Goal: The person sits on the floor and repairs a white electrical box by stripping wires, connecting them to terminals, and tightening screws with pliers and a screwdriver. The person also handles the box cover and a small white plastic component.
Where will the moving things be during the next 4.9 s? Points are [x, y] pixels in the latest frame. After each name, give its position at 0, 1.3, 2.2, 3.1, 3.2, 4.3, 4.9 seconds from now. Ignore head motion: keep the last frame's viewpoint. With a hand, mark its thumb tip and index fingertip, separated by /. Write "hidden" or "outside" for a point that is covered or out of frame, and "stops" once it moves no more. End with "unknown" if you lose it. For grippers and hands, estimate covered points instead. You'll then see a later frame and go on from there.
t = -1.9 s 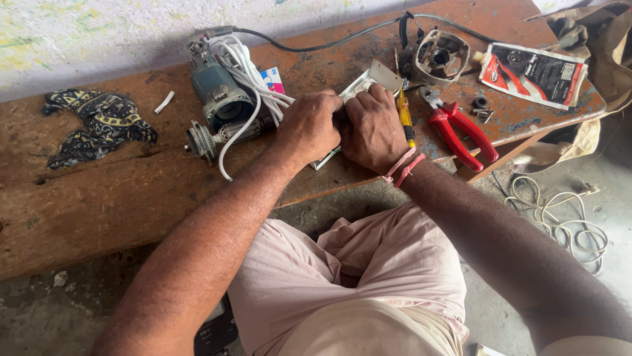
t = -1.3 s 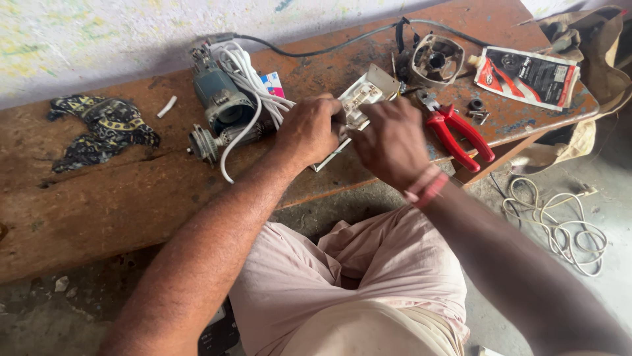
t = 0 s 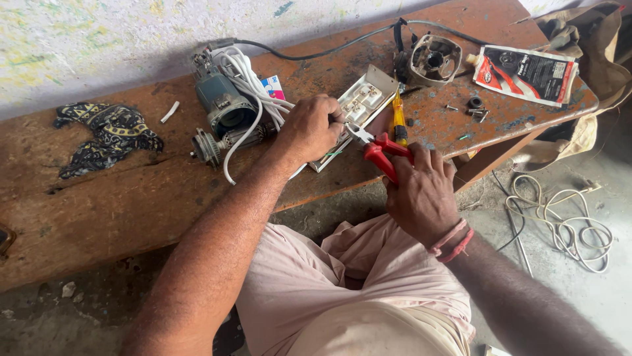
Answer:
red-handled cutting pliers: [381, 152] [381, 143] [383, 143] [374, 152] [374, 153] [388, 150] [439, 121]
right hand: [388, 184]/[392, 156] [382, 170]/[393, 149] [387, 169]/[396, 149] [374, 184]/[382, 141] [374, 183]/[383, 153] [398, 179]/[401, 153] [439, 148]/[450, 124]

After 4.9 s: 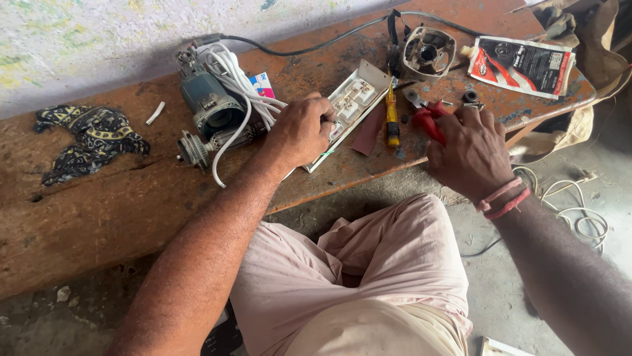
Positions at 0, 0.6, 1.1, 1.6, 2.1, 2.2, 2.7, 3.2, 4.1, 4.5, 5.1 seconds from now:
left hand: [331, 127]/[328, 123] [319, 129]/[326, 116] [327, 130]/[325, 119] [324, 131]/[325, 119] [326, 130]/[328, 120] [325, 130]/[327, 122] [319, 126]/[321, 122] [329, 127]/[327, 119] [326, 157]/[322, 147] [324, 143]/[320, 139] [326, 129]/[320, 124]
right hand: [432, 146]/[442, 121] [339, 129]/[339, 118] [329, 125]/[335, 117] [342, 128]/[340, 116] [335, 122]/[344, 120] [334, 122]/[340, 118] [335, 127]/[336, 115] [400, 89]/[392, 77] [348, 132]/[348, 116] [339, 134]/[340, 121] [342, 138]/[342, 129]

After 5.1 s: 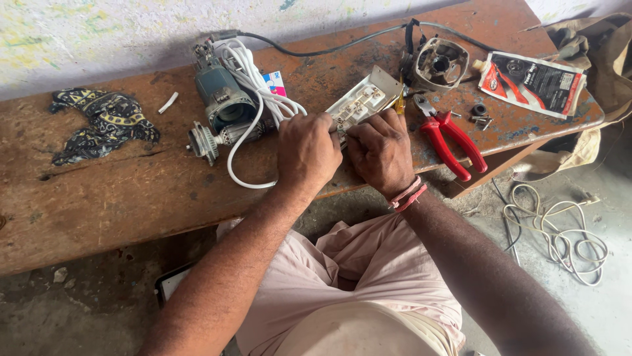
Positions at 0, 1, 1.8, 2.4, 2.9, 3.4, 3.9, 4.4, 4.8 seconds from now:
right hand: [350, 140]/[351, 132] [345, 139]/[350, 127] [358, 139]/[353, 126] [360, 127]/[349, 114] [347, 135]/[345, 126] [355, 122]/[356, 116] [352, 148]/[344, 130] [349, 122]/[362, 129] [349, 148]/[339, 128]

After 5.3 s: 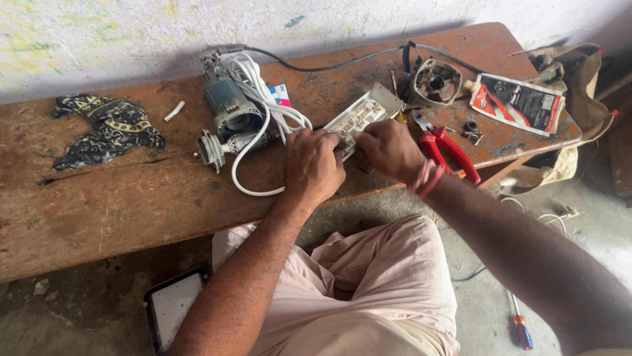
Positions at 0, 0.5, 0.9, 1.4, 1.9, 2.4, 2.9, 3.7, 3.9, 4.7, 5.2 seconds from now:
left hand: [340, 153]/[337, 146] [335, 150]/[337, 146] [339, 151]/[335, 146] [337, 151]/[337, 144] [338, 153]/[338, 148] [336, 151]/[336, 146] [337, 151]/[337, 148] [335, 152]/[335, 145] [336, 153]/[336, 149] [354, 139]/[338, 138] [353, 143]/[339, 142]
right hand: [358, 135]/[363, 151] [355, 160]/[345, 141] [352, 134]/[353, 150] [354, 153]/[351, 139] [352, 137]/[357, 148] [351, 160]/[343, 139] [350, 139]/[357, 147] [352, 157]/[349, 138] [349, 144]/[358, 143] [387, 135]/[388, 129] [388, 136]/[390, 132]

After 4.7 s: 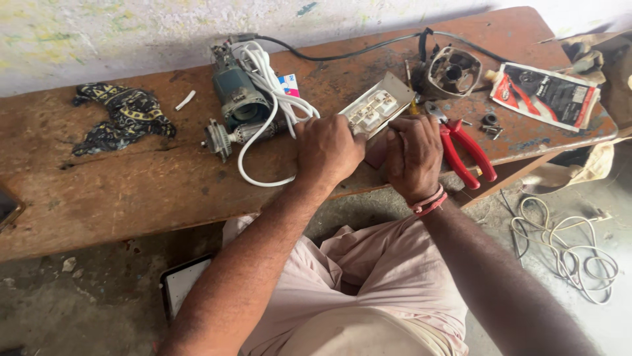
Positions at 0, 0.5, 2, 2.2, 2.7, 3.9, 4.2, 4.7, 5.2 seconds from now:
red-handled cutting pliers: [457, 139] [457, 139] [457, 139] [457, 139] [457, 139] [457, 139] [457, 139] [459, 142] [475, 137]
left hand: [361, 134]/[345, 131] [360, 138]/[346, 136] [352, 141]/[345, 131] [349, 133]/[342, 114] [347, 189]/[325, 144] [345, 180]/[325, 140] [345, 177]/[324, 138] stops
right hand: [394, 130]/[394, 124] [395, 131]/[397, 127] [388, 136]/[392, 131] [390, 137]/[393, 133] [360, 181]/[358, 144] [372, 167]/[379, 133] [417, 168]/[431, 156] [457, 175]/[473, 164] [489, 167]/[492, 166]

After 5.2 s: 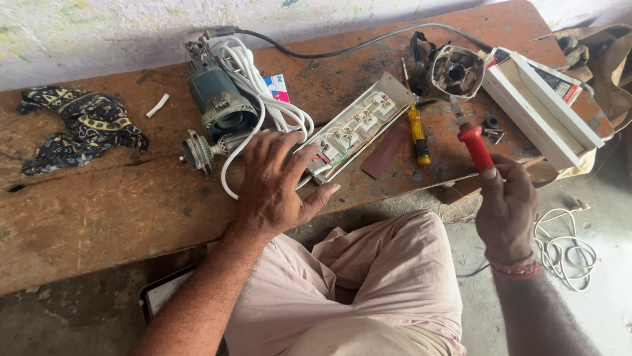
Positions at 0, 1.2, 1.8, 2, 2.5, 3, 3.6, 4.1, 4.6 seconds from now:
red-handled cutting pliers: [474, 141] [490, 191] stops
white rectangular box cover: [541, 109] [562, 100] [571, 84] [568, 78] [467, 123] [396, 119] [351, 77] [460, 100] [342, 33]
left hand: [336, 187]/[314, 145] [333, 184]/[309, 145] [320, 174]/[304, 142] [296, 160]/[293, 135] [289, 161]/[285, 137] [378, 126]/[373, 136] [359, 89]/[340, 68] [431, 119]/[421, 93] [357, 49]/[324, 34]
right hand: [486, 171]/[489, 170] [554, 144]/[614, 113] [570, 126]/[594, 109] [565, 129]/[577, 111] [471, 173]/[536, 126] [407, 167]/[457, 123] [460, 111]/[395, 115] [441, 89]/[410, 84] [410, 109]/[385, 107]

